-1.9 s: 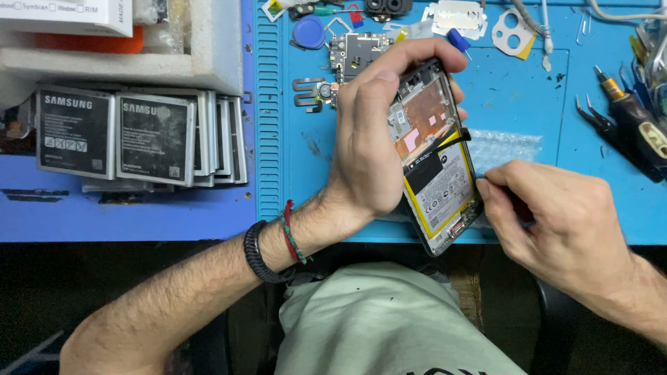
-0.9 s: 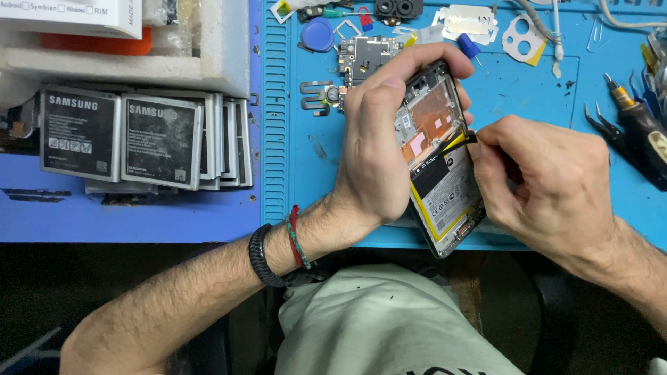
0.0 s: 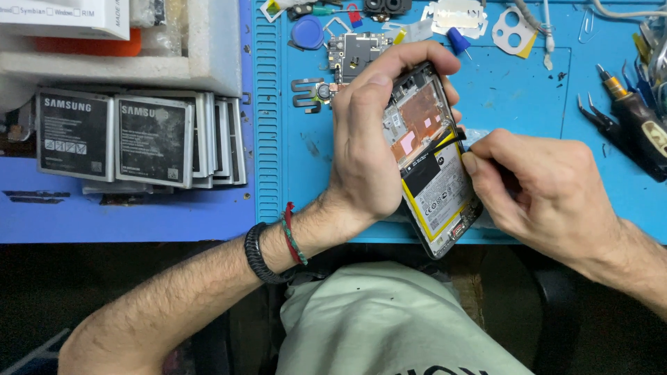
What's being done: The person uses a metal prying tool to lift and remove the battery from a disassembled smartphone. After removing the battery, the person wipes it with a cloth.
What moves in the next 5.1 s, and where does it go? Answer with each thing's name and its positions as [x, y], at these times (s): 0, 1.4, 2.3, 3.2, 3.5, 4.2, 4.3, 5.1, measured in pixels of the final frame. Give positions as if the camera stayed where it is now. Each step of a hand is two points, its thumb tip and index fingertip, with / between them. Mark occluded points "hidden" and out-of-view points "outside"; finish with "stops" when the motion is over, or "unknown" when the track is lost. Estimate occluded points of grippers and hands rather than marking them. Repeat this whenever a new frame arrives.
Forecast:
thin dark plastic strip: [507, 179] [501, 152] [519, 206] [510, 192] [502, 167] [512, 186] [515, 192] [500, 189]
left hand: [383, 76]/[451, 69] [387, 81]/[456, 79] [390, 77]/[459, 69] [392, 77]/[457, 74] [389, 77]/[456, 72] [394, 86]/[456, 76] [395, 85]/[458, 77] [401, 82]/[464, 76]
right hand: [473, 162]/[483, 173] [468, 128]/[472, 141] [481, 190]/[500, 199] [476, 163]/[483, 173] [469, 143]/[475, 151] [474, 160]/[478, 174] [473, 169]/[488, 182] [519, 186]/[500, 183]

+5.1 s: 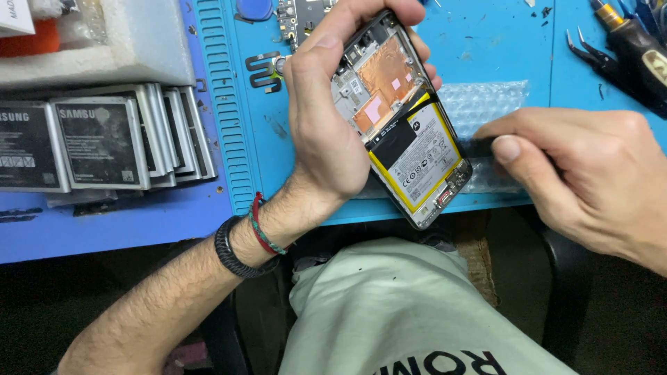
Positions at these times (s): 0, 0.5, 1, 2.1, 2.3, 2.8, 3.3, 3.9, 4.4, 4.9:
opened smartphone with yellow-edged battery: [399, 120] [397, 119] [392, 120] [398, 126] [395, 124] [392, 125] [394, 129] [394, 129] [395, 133] [401, 132]
thin dark plastic strip: [482, 148] [516, 177] [493, 146] [508, 181] [511, 176] [492, 125] [503, 152] [509, 154] [496, 121] [510, 162]
right hand: [500, 142]/[483, 142] [470, 153]/[483, 158] [454, 123]/[465, 134] [460, 160]/[488, 176] [462, 158]/[478, 168] [443, 105]/[453, 114] [454, 136]/[471, 149] [453, 137]/[471, 148] [442, 124]/[470, 131] [464, 157]/[477, 164]

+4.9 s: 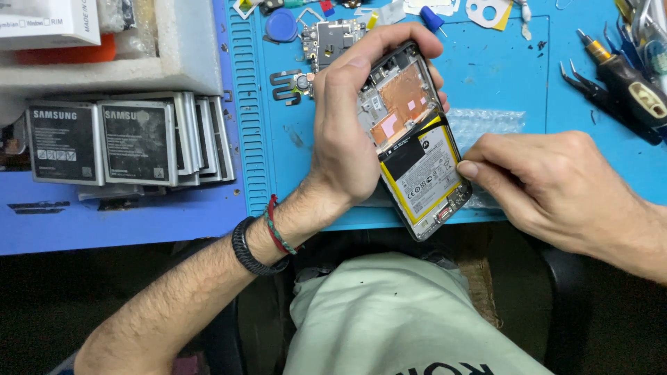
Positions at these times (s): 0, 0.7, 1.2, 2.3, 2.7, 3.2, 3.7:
opened smartphone with yellow-edged battery: [412, 141] [477, 105] [511, 127] [457, 190] [450, 189] [442, 186] [444, 187]
thin dark plastic strip: [511, 176] [605, 154] hidden [543, 165] [533, 161] [521, 166] hidden
left hand: [366, 60]/[435, 53] [430, 63]/outside [497, 177]/[536, 86] [424, 231]/[463, 147] [420, 231]/[460, 145] [435, 238]/[469, 131] [422, 230]/[433, 155]
right hand: [467, 171]/[480, 178] [541, 126]/[544, 119] [553, 138]/[542, 131] [491, 179]/[497, 174] [486, 168]/[495, 169] [467, 158]/[475, 156] [472, 162]/[481, 159]

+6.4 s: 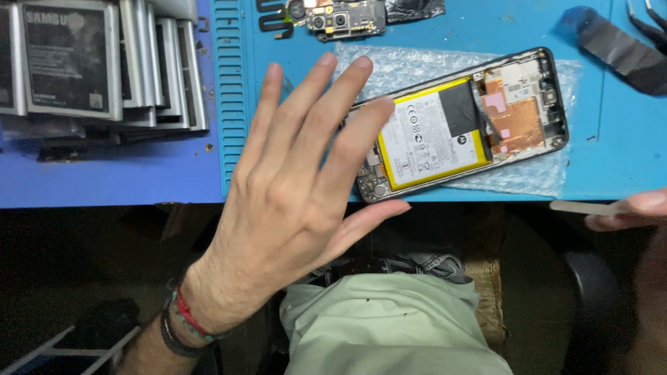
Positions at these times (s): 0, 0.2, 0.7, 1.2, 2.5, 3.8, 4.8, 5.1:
opened smartphone with yellow-edged battery: [456, 125] [456, 125] [475, 100] [467, 103] [469, 106] [493, 101] [506, 118] [475, 131]
metal prying tool: [620, 208] [587, 208] [583, 204] [590, 204] [493, 252] [423, 268] [540, 274] [615, 225]
left hand: [417, 205]/[383, 105] [419, 210]/[365, 60] [423, 177]/[398, 34] [424, 186]/[404, 45] [422, 185]/[395, 60] [433, 168]/[425, 57] [457, 232]/[418, 130] [472, 238]/[442, 197]
right hand: outside/[620, 207] [614, 221]/[552, 201] [585, 192]/[550, 184] [565, 198]/[524, 181] [478, 235]/[456, 199] [424, 216]/[423, 201] [598, 62]/[617, 31] [635, 45]/[621, 28]

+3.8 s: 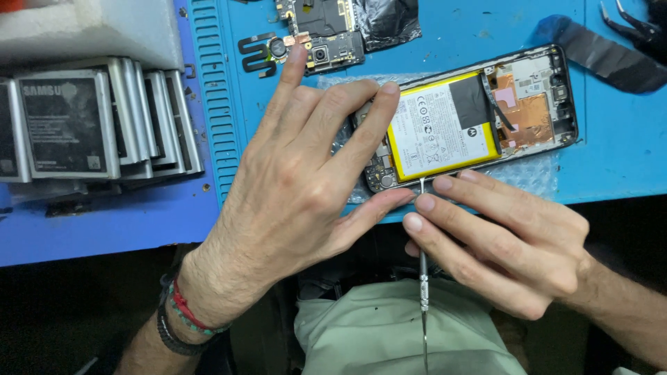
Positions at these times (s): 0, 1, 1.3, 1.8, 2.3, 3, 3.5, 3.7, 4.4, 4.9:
opened smartphone with yellow-edged battery: [467, 120] [480, 138] [453, 150] [453, 151] [448, 148] stops
thin dark plastic strip: [604, 56] [586, 55] [600, 54] [594, 154] [590, 159] [589, 162] [570, 150] [558, 159] [576, 147] [575, 141]
metal prying tool: [424, 279] [539, 281] [609, 225] [593, 226] stops
left hand: [418, 187]/[395, 88] [443, 254]/[398, 156] [462, 255]/[426, 219] [462, 267]/[418, 154] [463, 264]/[419, 149] [462, 266]/[416, 149] [456, 268]/[412, 153] [455, 266]/[413, 148] [456, 265]/[412, 150] [451, 261]/[409, 150]
right hand: [415, 233]/[412, 220] [571, 65]/[586, 34] [609, 41]/[592, 27] [536, 163]/[533, 163] [526, 165]/[531, 168] [527, 169]/[531, 169] [495, 159]/[502, 166] [518, 169]/[525, 142] [513, 152]/[521, 156] [506, 129]/[509, 158]

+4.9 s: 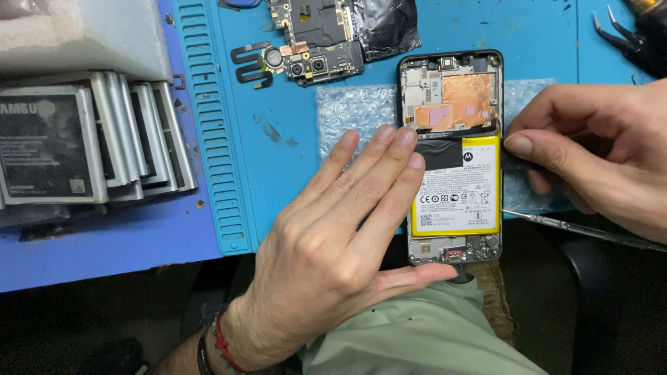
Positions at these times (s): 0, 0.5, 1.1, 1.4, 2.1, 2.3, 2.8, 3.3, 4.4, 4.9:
thin dark plastic strip: [573, 146] [567, 146] [575, 150] [571, 148] [578, 145] [572, 150] [575, 165] [577, 139] [570, 133] [572, 151]
right hand: [508, 135]/[510, 163] [506, 155]/[509, 176] [507, 151]/[510, 172] [506, 150]/[508, 169] [509, 137]/[518, 168] [505, 147]/[506, 168] [509, 179]/[507, 187] [505, 131]/[516, 162] [512, 134]/[514, 169] [517, 159]/[514, 187]

